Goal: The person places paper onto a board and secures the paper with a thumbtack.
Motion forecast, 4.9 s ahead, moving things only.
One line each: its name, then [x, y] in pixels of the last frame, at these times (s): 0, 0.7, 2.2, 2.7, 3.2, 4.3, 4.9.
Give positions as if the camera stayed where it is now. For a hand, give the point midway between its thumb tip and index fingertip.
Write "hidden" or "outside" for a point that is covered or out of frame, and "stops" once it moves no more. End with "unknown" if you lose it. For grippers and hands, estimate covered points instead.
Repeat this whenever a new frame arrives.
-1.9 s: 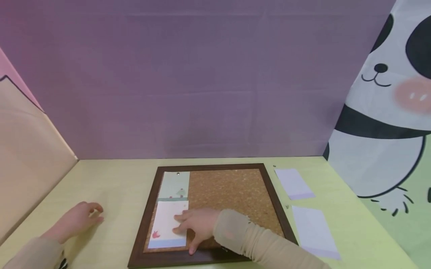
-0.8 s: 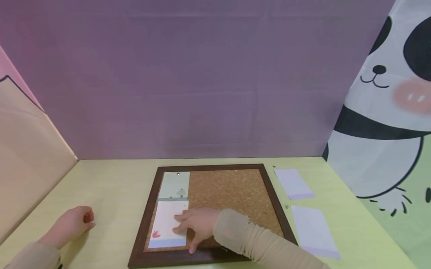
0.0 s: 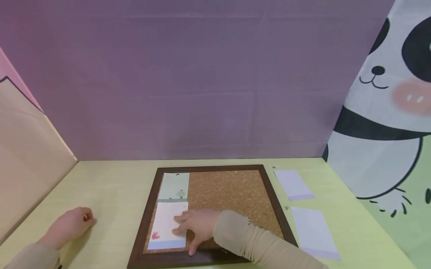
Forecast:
left hand: [97, 221] [99, 224] [101, 226] [94, 228] [93, 228] [103, 225] [115, 220]

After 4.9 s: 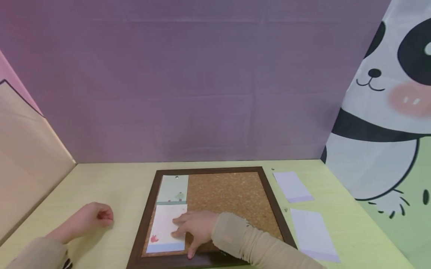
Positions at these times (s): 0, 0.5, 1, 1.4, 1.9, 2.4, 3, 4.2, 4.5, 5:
small metal thumbtack: hidden [126, 214] [134, 209] [144, 205] [154, 203] [166, 204] [171, 205] [177, 207] stops
left hand: [113, 223] [127, 216] [136, 210] [145, 206] [156, 203] [167, 203] [172, 206] [178, 206] stops

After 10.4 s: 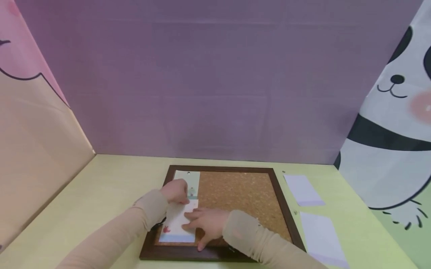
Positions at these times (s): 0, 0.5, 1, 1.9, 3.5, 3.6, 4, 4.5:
left hand: [188, 200] [192, 199] [194, 205] stops
right hand: [192, 239] [202, 238] [216, 228] [257, 205] unknown

